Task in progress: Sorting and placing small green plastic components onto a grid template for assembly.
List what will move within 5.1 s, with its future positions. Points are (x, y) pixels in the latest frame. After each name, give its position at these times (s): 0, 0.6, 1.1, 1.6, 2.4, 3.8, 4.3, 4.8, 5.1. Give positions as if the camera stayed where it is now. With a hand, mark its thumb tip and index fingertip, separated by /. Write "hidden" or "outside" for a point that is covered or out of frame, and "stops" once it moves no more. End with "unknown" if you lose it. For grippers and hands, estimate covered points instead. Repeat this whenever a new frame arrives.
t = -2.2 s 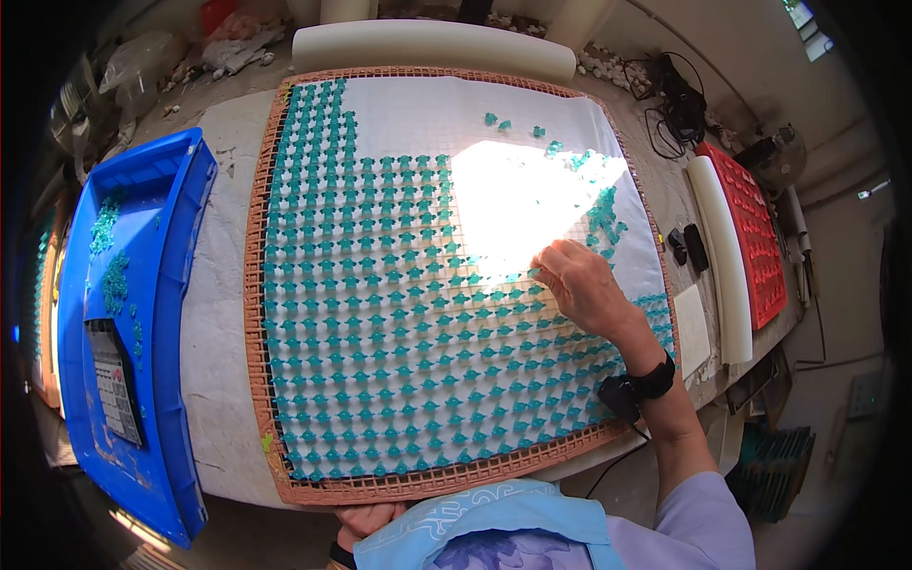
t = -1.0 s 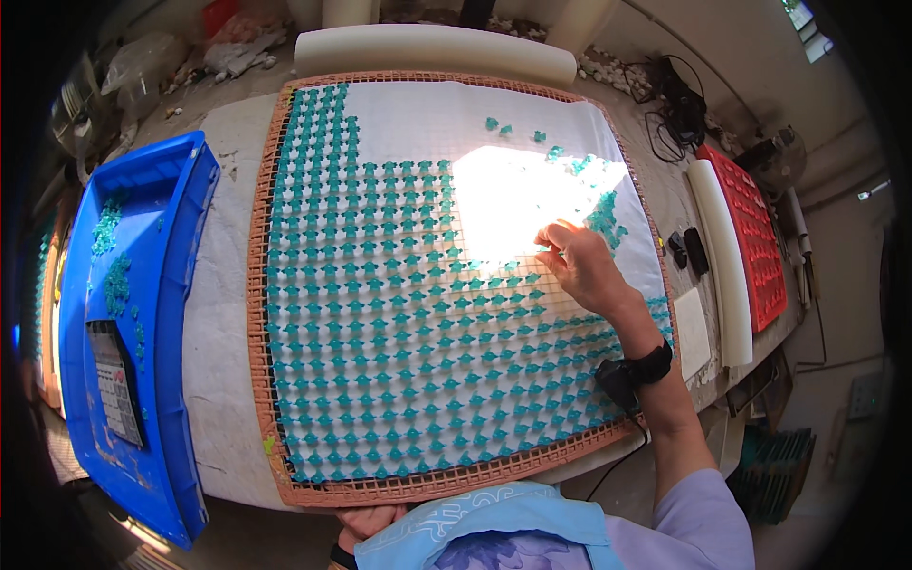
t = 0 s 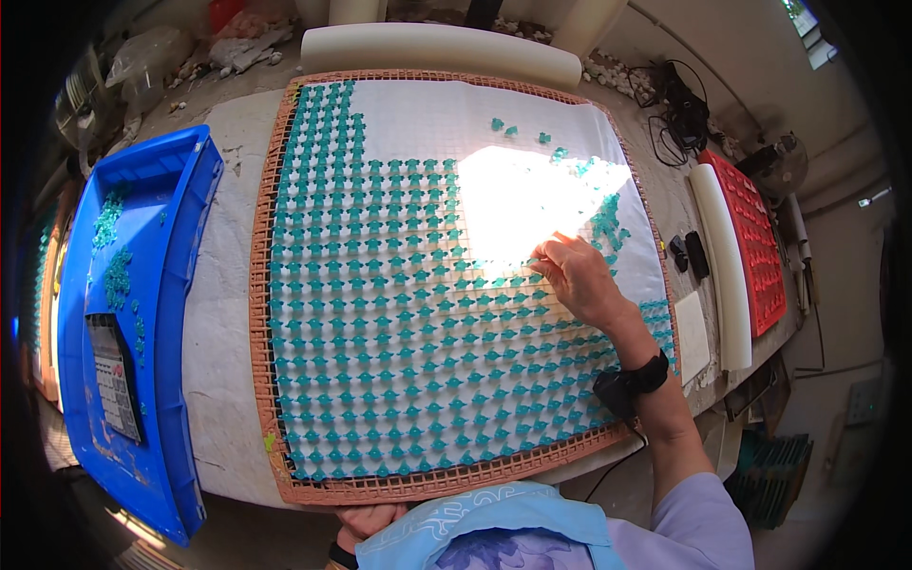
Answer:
small green plastic piece: hidden (574, 277) (571, 283) (546, 291) hidden hidden hidden hidden hidden
small green plastic piece: hidden (573, 256) (573, 256) (573, 256) (573, 256) (549, 285) stops
right hand: (536, 264)/(541, 260) (591, 273)/(587, 262) (582, 291)/(574, 278) (564, 303)/(551, 286) (558, 309)/(557, 302) (552, 289)/(556, 281) (554, 295)/(561, 289) (569, 262)/(570, 251) (575, 261)/(566, 250)

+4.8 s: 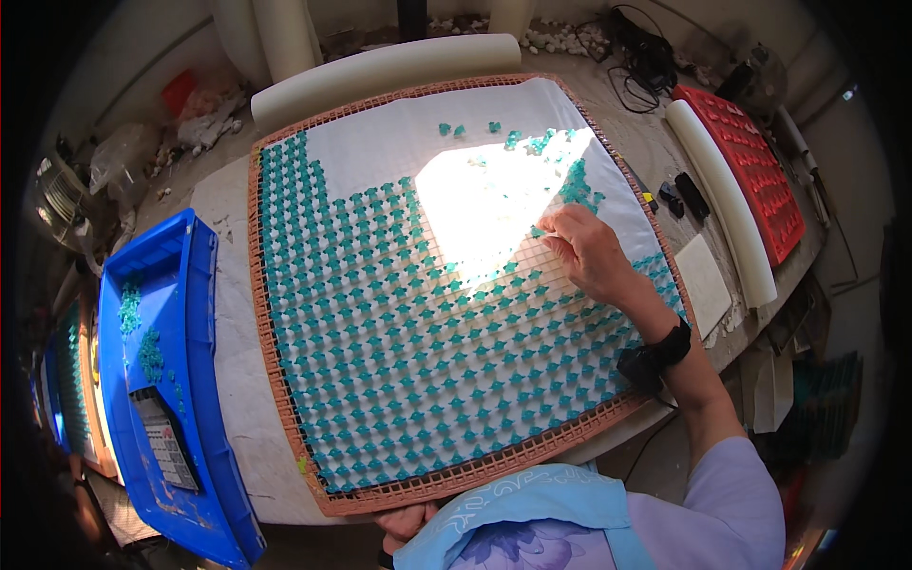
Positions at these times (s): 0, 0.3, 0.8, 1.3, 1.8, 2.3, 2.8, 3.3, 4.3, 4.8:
small green plastic piece: (537, 232) (541, 231) (531, 251) (525, 258) stops
small green plastic piece: hidden hidden hidden hidden (533, 203) (522, 262) (542, 269) (539, 274) hidden hidden
small green plastic piece: hidden hidden hidden hidden hidden hidden hidden hidden (536, 204) (524, 242)
right hand: (546, 241)/(544, 230) (555, 238)/(544, 229) (533, 258)/(534, 249) (531, 263)/(529, 251) (533, 208)/(523, 191) (532, 271)/(527, 263) (544, 271)/(548, 267) (541, 277)/(542, 270) (530, 214)/(530, 201) (530, 244)/(529, 236)

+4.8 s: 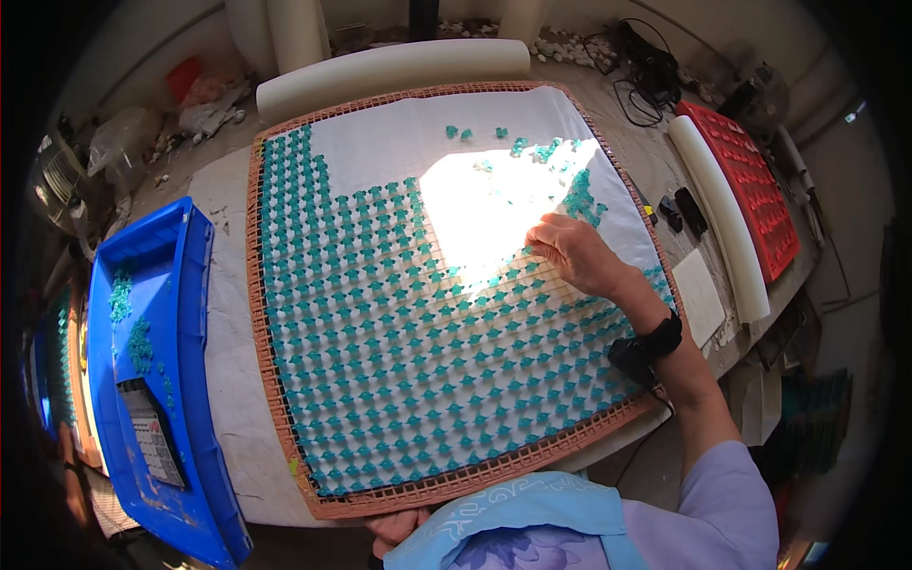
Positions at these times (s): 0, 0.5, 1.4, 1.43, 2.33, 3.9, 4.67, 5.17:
small green plastic piece: hidden hidden (564, 264) (561, 269) (561, 291) stops
small green plastic piece: hidden hidden hidden hidden hidden (568, 268) (573, 285) (573, 288)
right hand: (533, 252)/(533, 244) (536, 253)/(535, 246) (565, 275)/(569, 266) (565, 277)/(568, 268) (563, 295)/(567, 288) (581, 268)/(568, 258) (578, 288)/(579, 280) (591, 268)/(590, 261)

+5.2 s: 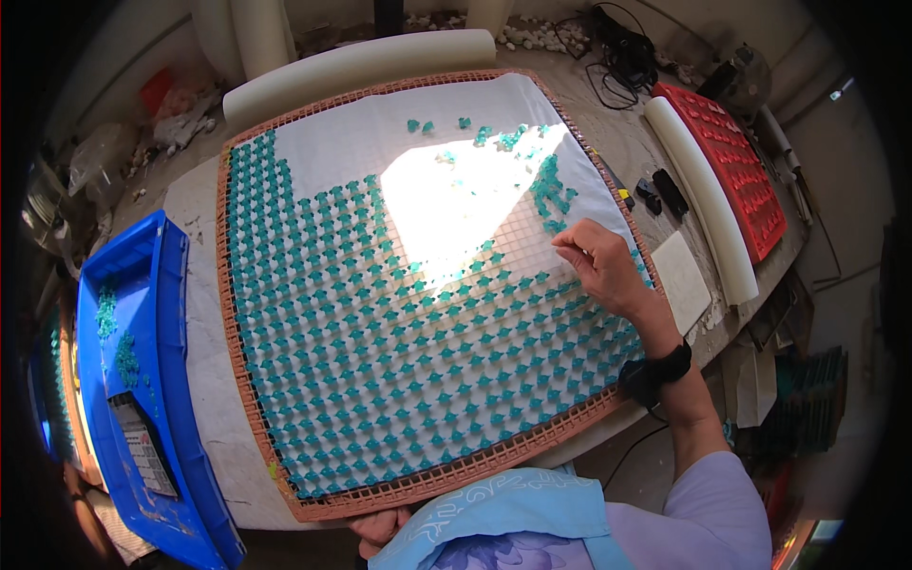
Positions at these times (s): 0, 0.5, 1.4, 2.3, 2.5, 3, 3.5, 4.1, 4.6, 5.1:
small green plastic piece: hidden (567, 238) (565, 260) (556, 272) stops
small green plastic piece: hidden hidden hidden hidden (567, 228) (567, 233) (572, 263) stops
small green plastic piece: hidden hidden (554, 227) (554, 227) (554, 227) (554, 227) (554, 227) (554, 227) (555, 224) (588, 241)
left hand: (395, 501)/(395, 492) (392, 504)/(392, 493) (390, 502)/(391, 492) (389, 501)/(391, 494) (388, 499)/(390, 504) (396, 498)/(393, 513) (419, 497)/(413, 514) (416, 496)/(414, 495) (415, 494)/(419, 487) (414, 495)/(416, 485)
right hand: (562, 255)/(561, 248) (572, 244)/(572, 234) (564, 261)/(570, 253) (566, 234)/(564, 220) (563, 239)/(562, 223) (570, 236)/(570, 226) (577, 262)/(576, 254) (573, 265)/(570, 256) (561, 229)/(554, 219) (593, 245)/(589, 234)

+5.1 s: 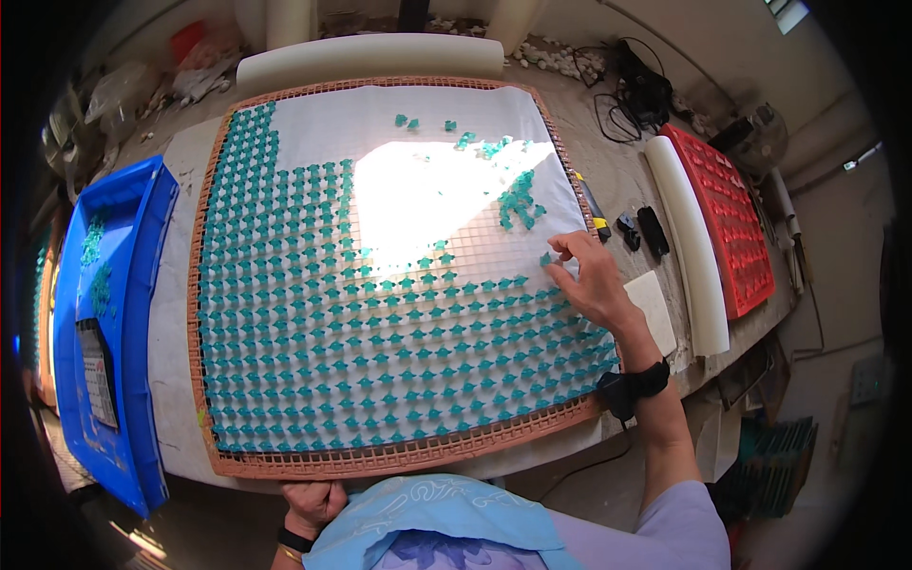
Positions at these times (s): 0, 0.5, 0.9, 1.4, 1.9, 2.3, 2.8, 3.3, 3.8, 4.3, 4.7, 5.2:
small green plastic piece: (546, 259) (541, 272) stops
small green plastic piece: (540, 211) (540, 211) (540, 211) (537, 212) (531, 222) (534, 213) (557, 258) (552, 272) stops
small green plastic piece: hidden hidden hidden hidden hidden hidden (539, 210) (539, 210) (539, 210) (568, 243) (569, 255) (563, 272)
right hand: (554, 266)/(552, 254) (550, 275)/(546, 266) (544, 279)/(540, 270) (539, 226)/(540, 218) (533, 231)/(537, 224) (537, 225)/(541, 221) (561, 264)/(562, 258) (558, 277)/(557, 269) (552, 231)/(550, 217) (576, 242)/(576, 231) (575, 260)/(574, 250) (568, 275)/(570, 267)

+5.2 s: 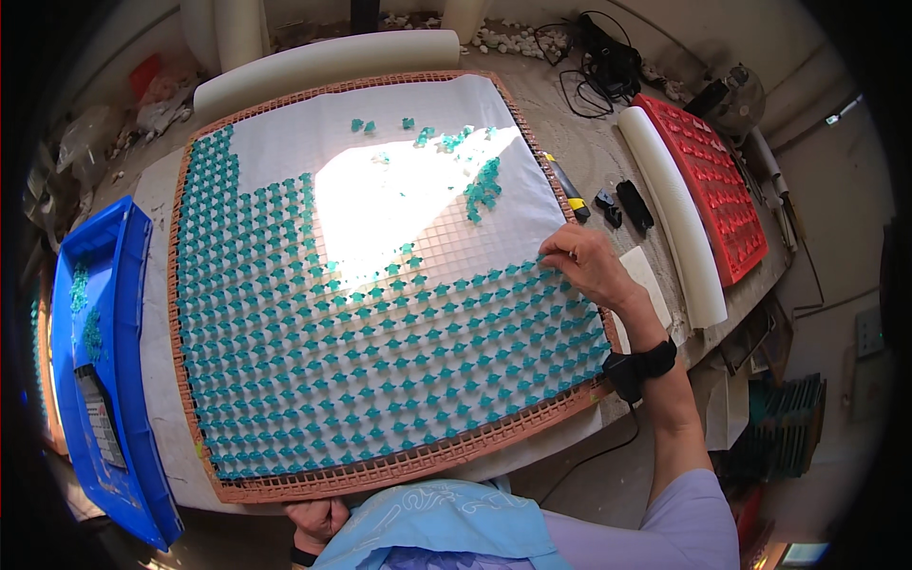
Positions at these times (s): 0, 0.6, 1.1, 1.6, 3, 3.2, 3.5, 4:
small green plastic piece: (475, 217) (475, 217) (475, 217) (543, 223) hidden hidden hidden hidden
small green plastic piece: hidden hidden hidden hidden (492, 198) (504, 201) (527, 219) (537, 218)
right hand: (548, 261)/(549, 254) (551, 261)/(551, 253) (482, 224)/(493, 211) (545, 222)/(546, 218) (489, 208)/(496, 199) (506, 209)/(508, 202) (531, 225)/(529, 215) (544, 225)/(544, 218)

